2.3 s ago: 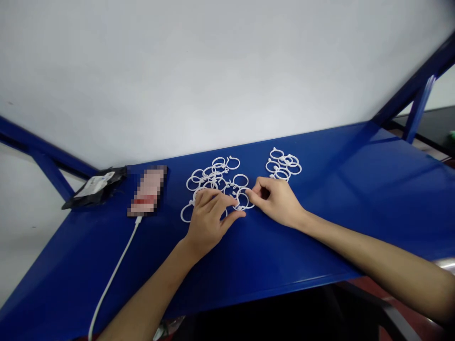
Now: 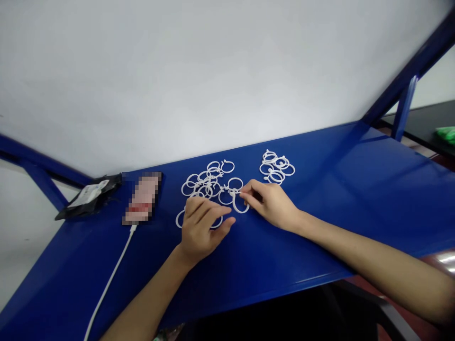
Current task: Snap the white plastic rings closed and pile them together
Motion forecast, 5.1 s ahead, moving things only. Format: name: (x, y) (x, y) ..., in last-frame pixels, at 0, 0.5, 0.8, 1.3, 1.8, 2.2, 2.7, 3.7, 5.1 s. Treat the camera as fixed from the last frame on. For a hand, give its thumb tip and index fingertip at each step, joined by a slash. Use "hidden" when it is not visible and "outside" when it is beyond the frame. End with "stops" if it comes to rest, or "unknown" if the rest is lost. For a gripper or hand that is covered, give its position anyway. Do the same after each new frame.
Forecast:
white plastic ring: (241, 202) (237, 217) (239, 219) (244, 194) hidden hidden hidden hidden hidden
white plastic ring: (226, 197) (226, 197) (226, 197) (226, 197) (226, 197) (235, 198) (240, 211) (256, 182) hidden
white plastic ring: (235, 185) (235, 185) (235, 185) (235, 185) (235, 185) (235, 185) (235, 185) (235, 185) (242, 215)
left hand: (233, 215)/(230, 212) (233, 221)/(226, 205) (232, 211)/(224, 210) (230, 203)/(226, 197) (229, 205)/(230, 205) (232, 209)/(234, 209) (232, 208)/(228, 206) (228, 202)/(225, 206) (231, 207)/(230, 209)
right hand: (240, 195)/(241, 198) (236, 207)/(235, 208) (237, 210)/(234, 212) (247, 188)/(241, 187) (263, 162)/(261, 159) (242, 193)/(239, 191) (241, 203)/(236, 203) (254, 178)/(251, 175) (237, 209)/(235, 210)

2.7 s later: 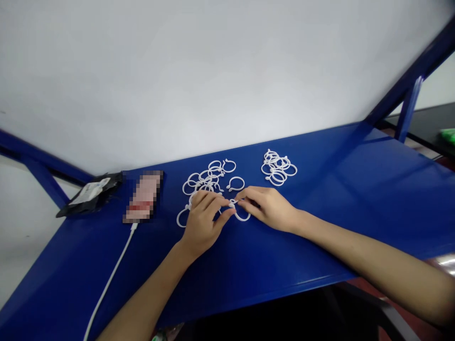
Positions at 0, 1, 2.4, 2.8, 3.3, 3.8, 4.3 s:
white plastic ring: (242, 211) (257, 182) hidden hidden hidden hidden hidden
white plastic ring: (237, 183) (237, 183) (243, 215) (244, 225) (280, 161) hidden hidden
white plastic ring: (229, 166) (229, 166) (229, 166) (229, 166) (229, 166) (229, 166) (230, 178)
left hand: (233, 208)/(229, 206) (229, 202)/(226, 206) (232, 207)/(231, 209) (232, 211)/(231, 216) (226, 202)/(226, 204) (227, 201)/(227, 204) (223, 197)/(222, 188)
right hand: (242, 203)/(237, 203) (255, 178)/(252, 175) (238, 210)/(236, 210) (238, 218)/(237, 223) (273, 157)/(270, 157) (254, 165)/(253, 163) (237, 179)/(238, 180)

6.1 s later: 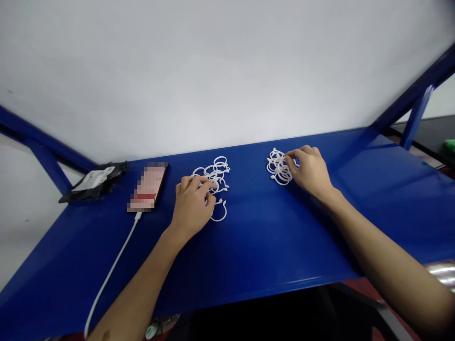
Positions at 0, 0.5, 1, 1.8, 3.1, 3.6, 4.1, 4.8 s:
white plastic ring: (218, 211) (218, 211) (237, 208) (251, 223) hidden hidden hidden hidden
white plastic ring: hidden hidden hidden hidden (220, 189) (238, 209) (245, 221) (291, 158)
left hand: (207, 192)/(217, 188) (221, 202)/(228, 195) (233, 201)/(233, 200) (244, 212)/(238, 219) (228, 191)/(229, 186) (237, 204)/(238, 203) (233, 203)/(234, 200) (224, 201)/(229, 195)
right hand: (288, 156)/(284, 157) (263, 177)/(260, 174) (244, 204)/(241, 198) (247, 216)/(239, 221) (262, 177)/(257, 170) (246, 204)/(237, 196) (244, 215)/(238, 216) (288, 152)/(284, 150)

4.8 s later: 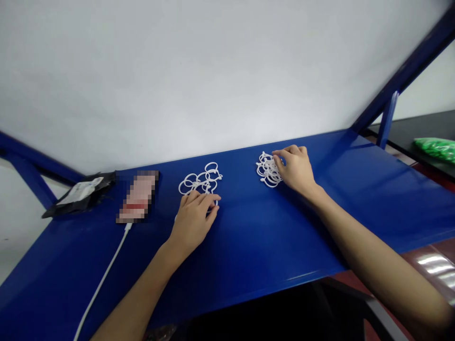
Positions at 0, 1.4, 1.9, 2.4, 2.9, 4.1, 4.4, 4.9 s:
white plastic ring: (210, 203) (236, 221) (237, 221) (238, 224) (249, 186) hidden hidden hidden
white plastic ring: hidden (210, 186) (210, 186) (210, 186) (210, 186) (210, 186) (220, 183) (224, 205)
left hand: (216, 206)/(221, 200) (229, 208)/(227, 210) (224, 207)/(226, 214) (226, 209)/(228, 218) (225, 206)/(229, 201) (227, 205)/(230, 206) (222, 200)/(224, 199) (231, 209)/(232, 197)
right hand: (275, 155)/(272, 153) (233, 212)/(225, 214) (236, 211)/(230, 216) (236, 216)/(231, 221) (253, 178)/(250, 178) (222, 181)/(223, 177) (232, 185)/(232, 184) (237, 208)/(235, 206)

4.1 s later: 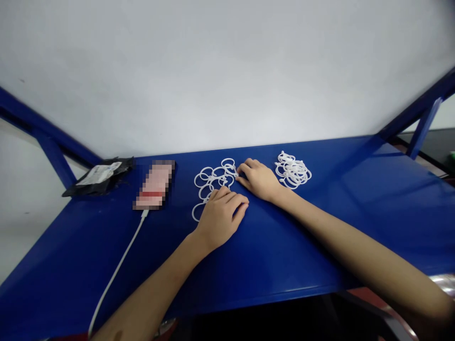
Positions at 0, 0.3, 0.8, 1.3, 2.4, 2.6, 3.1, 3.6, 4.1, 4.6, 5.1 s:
white plastic ring: (227, 180) (238, 179) (245, 203) (246, 203) (300, 165) (310, 154) (311, 162) (311, 162) (311, 162) hidden hidden
white plastic ring: (228, 165) (228, 165) (228, 165) (228, 165) (228, 165) (228, 165) (259, 188) (268, 198) (265, 203) (310, 155) hidden
left hand: (245, 203)/(247, 204) (241, 197)/(243, 196) (249, 207)/(252, 195) (246, 208)/(249, 195) (242, 198)/(240, 185) (242, 187)/(243, 176) (253, 191)/(259, 186) (254, 191)/(252, 191) (246, 190)/(245, 186) (228, 187)/(225, 179) (222, 185)/(223, 180)
right hand: (238, 177)/(239, 173) (249, 183)/(249, 181) (256, 207)/(255, 204) (255, 208)/(249, 202) (296, 161)/(287, 157) (312, 155)/(301, 152) (287, 168)/(278, 165) (262, 191)/(255, 190) (261, 196)/(253, 198) (306, 151)/(300, 150) (304, 153)/(303, 150)

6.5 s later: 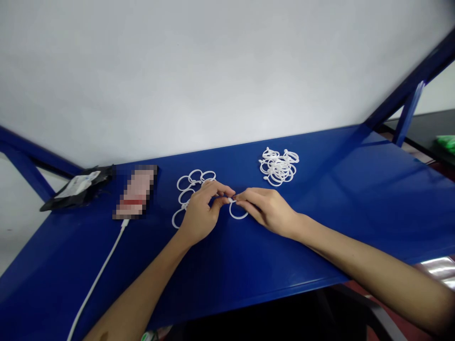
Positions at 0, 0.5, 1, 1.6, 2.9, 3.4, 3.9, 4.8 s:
white plastic ring: (239, 208) (285, 149) hidden hidden hidden hidden hidden hidden
white plastic ring: hidden hidden (214, 187) (237, 196) (242, 205) (243, 210) (297, 155) hidden
left hand: (226, 193)/(232, 195) (219, 191)/(217, 185) (216, 189)/(221, 183) (230, 192)/(231, 186) (230, 197)/(231, 198) (231, 197)/(232, 207) (209, 187)/(206, 180) (199, 169)/(207, 178)
right hand: (240, 203)/(235, 206) (285, 147)/(278, 145) (290, 147)/(286, 145) (242, 194)/(233, 183) (242, 200)/(239, 201) (240, 204)/(236, 208) (294, 150)/(288, 150) (258, 173)/(253, 167)

